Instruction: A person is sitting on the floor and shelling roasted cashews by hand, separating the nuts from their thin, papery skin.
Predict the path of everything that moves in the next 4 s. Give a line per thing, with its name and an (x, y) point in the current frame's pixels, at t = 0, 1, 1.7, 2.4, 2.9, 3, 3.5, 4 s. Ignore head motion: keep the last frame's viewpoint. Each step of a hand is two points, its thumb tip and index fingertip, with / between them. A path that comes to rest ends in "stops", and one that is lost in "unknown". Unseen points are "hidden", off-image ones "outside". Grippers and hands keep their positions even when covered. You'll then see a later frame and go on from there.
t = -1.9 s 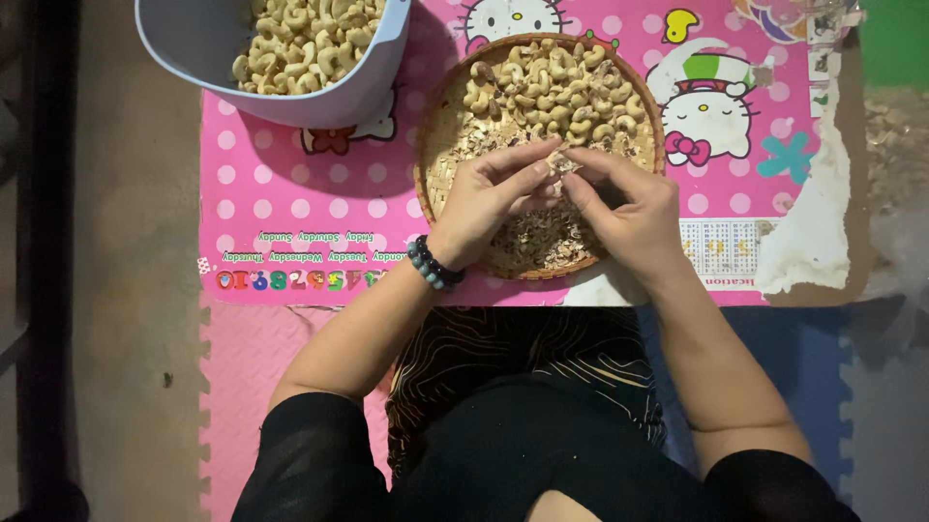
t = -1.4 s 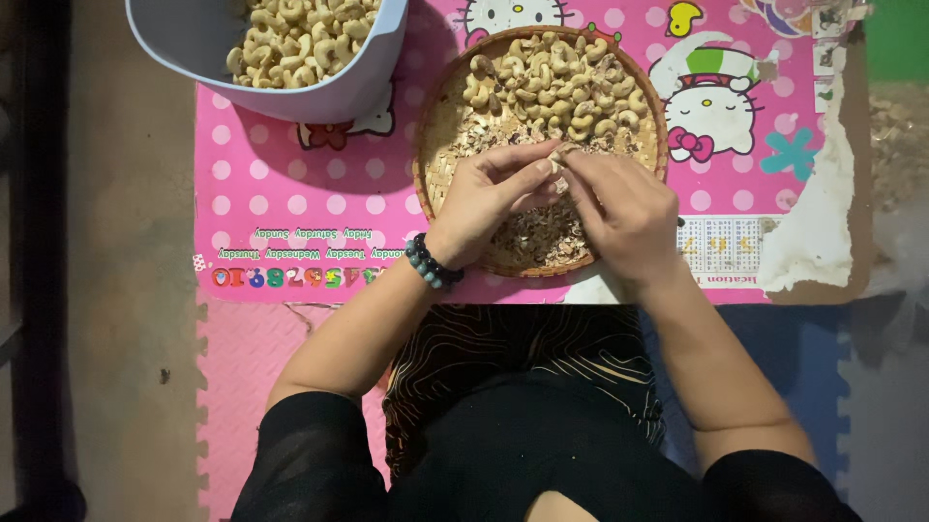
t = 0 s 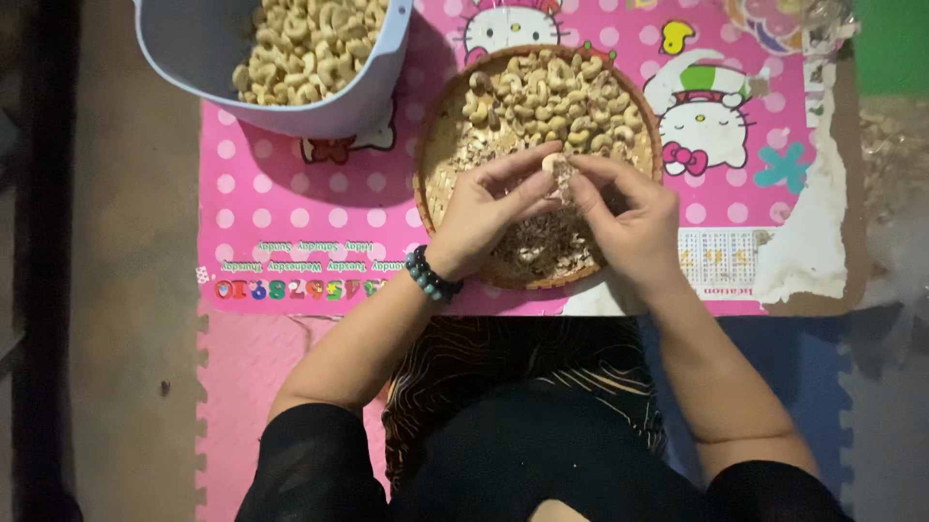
cashew nut: (553, 162) (550, 171) (551, 180) stops
left hand: (557, 180)/(557, 151) (556, 192)/(550, 154) (562, 203)/(550, 164) (568, 210)/(558, 168) stops
right hand: (574, 184)/(572, 164) (566, 191)/(561, 176) (570, 207)/(563, 191) (580, 200)/(568, 187) (579, 203)/(564, 189) (575, 203)/(564, 191) (578, 202)/(567, 186) (578, 205)/(573, 188)

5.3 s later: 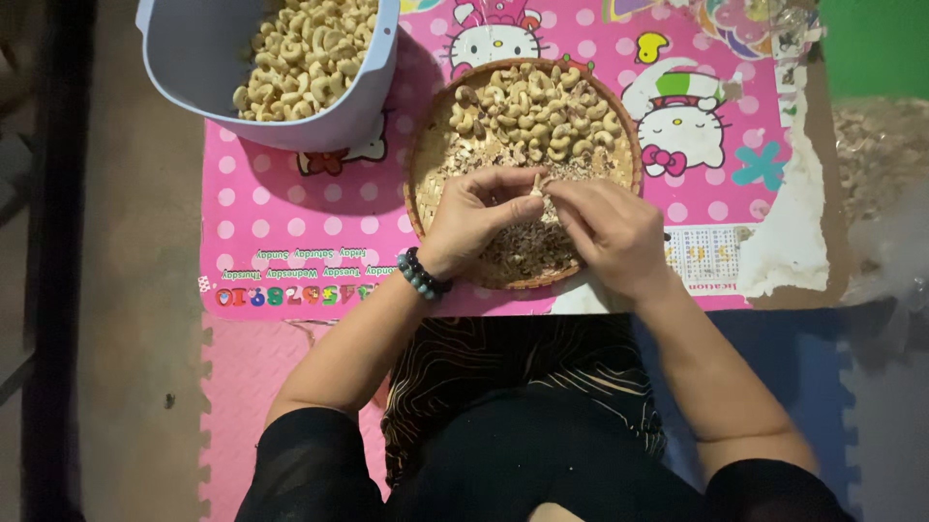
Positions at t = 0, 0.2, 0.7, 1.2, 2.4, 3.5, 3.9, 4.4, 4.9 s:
left hand: (546, 207)/(540, 175) (550, 209)/(542, 176) (548, 213)/(540, 176) (550, 213)/(538, 175) (546, 207)/(536, 169) (553, 210)/(540, 182) (552, 211)/(539, 178) (543, 216)/(544, 211) (327, 80)/(336, 60)
right hand: (557, 209)/(546, 193) (567, 199)/(557, 187) (557, 208)/(551, 190) (553, 211)/(544, 198) (554, 204)/(545, 192) (562, 199)/(552, 181) (571, 196)/(575, 155) (548, 211)/(588, 121) (584, 207)/(602, 132)

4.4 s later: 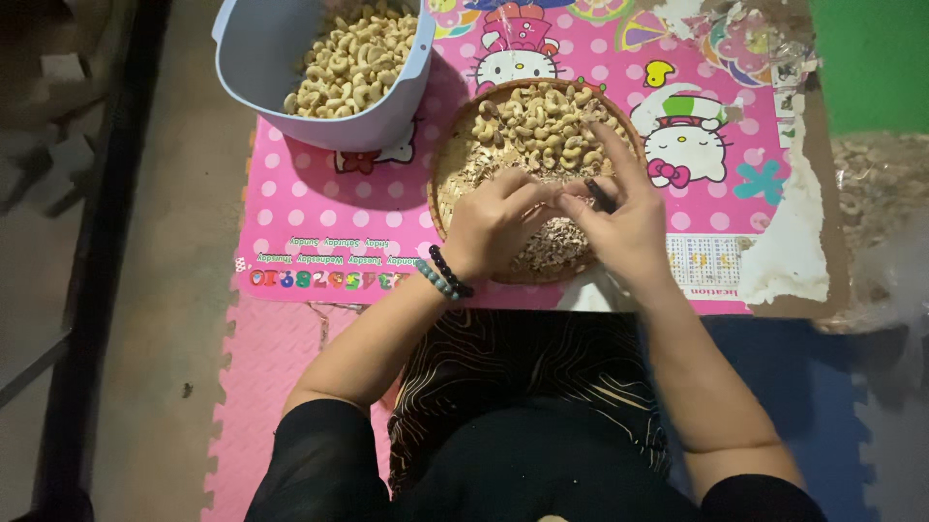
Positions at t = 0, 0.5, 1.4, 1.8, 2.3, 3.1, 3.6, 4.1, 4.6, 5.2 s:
cashew nut: hidden hidden hidden (532, 133) (542, 163) (535, 160) (539, 163) (539, 162) (538, 164) (542, 172)
left hand: (554, 211)/(554, 205) (370, 83)/(379, 66) (477, 137)/(473, 141) (523, 138)/(531, 124) (546, 177)/(552, 149) (542, 174)/(541, 150) (544, 182)/(540, 156) (545, 181)/(537, 150) (545, 183)/(539, 149) (548, 190)/(541, 159)
right hand: (557, 203)/(594, 122) (592, 206)/(609, 138) (581, 189)/(600, 140) (574, 164)/(571, 127) (554, 172)/(546, 156) (552, 184)/(542, 167) (548, 182)/(541, 169) (554, 176)/(547, 165) (549, 182)/(544, 170) (559, 181)/(547, 171)

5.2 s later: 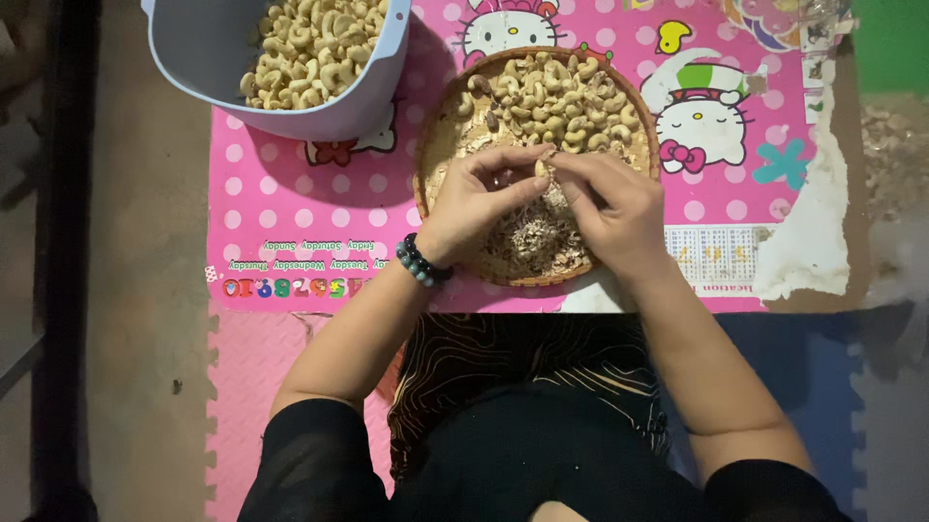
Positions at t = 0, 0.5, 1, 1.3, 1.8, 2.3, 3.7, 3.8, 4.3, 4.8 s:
left hand: (550, 189)/(542, 151) (548, 187)/(542, 150) (549, 186)/(542, 150) (551, 192)/(547, 154) (546, 185)/(543, 146) (542, 181)/(541, 146) (546, 185)/(541, 151) (544, 186)/(538, 150) (544, 184)/(535, 151) (528, 153)/(548, 151)
right hand: (563, 179)/(549, 168) (556, 184)/(548, 170) (553, 186)/(544, 175) (562, 184)/(548, 176) (559, 182)/(547, 169) (559, 185)/(549, 171) (559, 186)/(550, 172) (559, 185)/(547, 171) (556, 185)/(546, 171) (599, 163)/(590, 145)

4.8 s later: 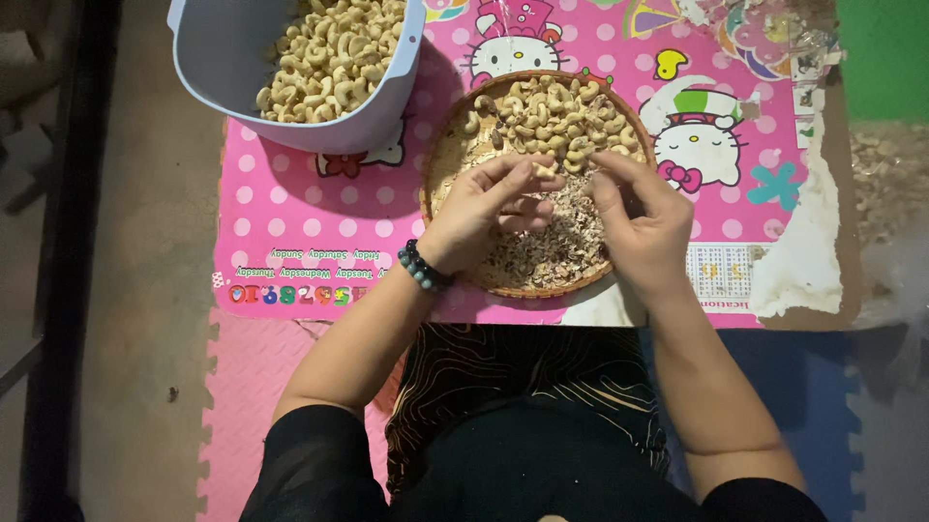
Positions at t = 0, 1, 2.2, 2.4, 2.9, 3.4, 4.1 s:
left hand: (532, 169)/(551, 168) (478, 125)/(474, 153) (548, 180)/(555, 151) (544, 181)/(550, 158) (549, 189)/(553, 167) (549, 184)/(554, 159) (556, 202)/(554, 169)
right hand: (600, 180)/(591, 163) (608, 222)/(598, 201) (565, 192)/(563, 173) (564, 195)/(561, 180) (568, 196)/(560, 188) (577, 191)/(570, 171) (567, 198)/(564, 180)

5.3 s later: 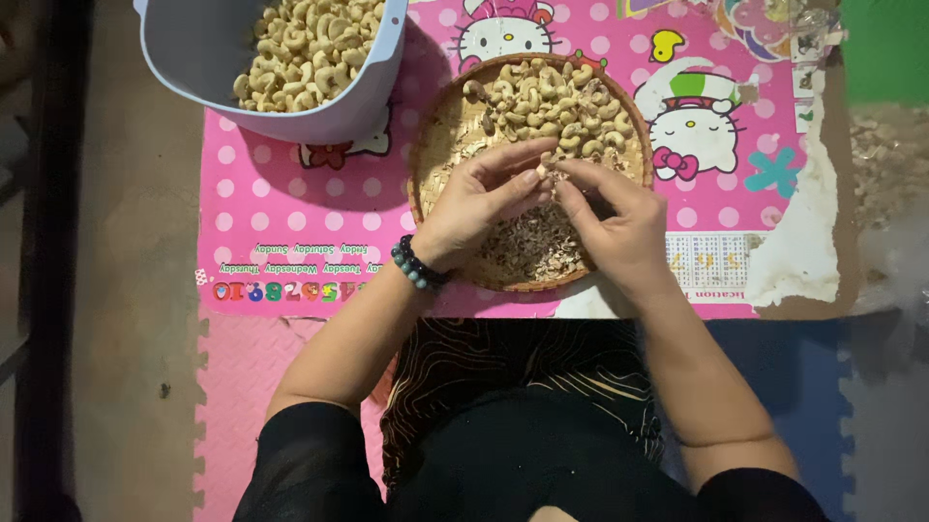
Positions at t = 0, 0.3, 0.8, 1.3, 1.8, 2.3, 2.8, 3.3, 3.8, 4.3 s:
cashew nut: hidden hidden hidden hidden hidden hidden hidden (540, 127) (551, 161) (565, 163)
left hand: (540, 180)/(547, 146) (541, 181)/(546, 150) (543, 186)/(549, 157) (546, 185)/(550, 159) (547, 190)/(548, 158) (413, 58)/(392, 92) (483, 106)/(492, 108) (537, 142)/(548, 122) (556, 179)/(555, 155) (551, 180)/(556, 168)
right hand: (559, 191)/(557, 171) (558, 191)/(554, 174) (573, 179)/(561, 168) (571, 187)/(553, 174) (574, 185)/(562, 174) (604, 193)/(597, 172) (610, 187)/(605, 170) (594, 185)/(605, 141) (556, 168)/(584, 109) (567, 165)/(591, 104)

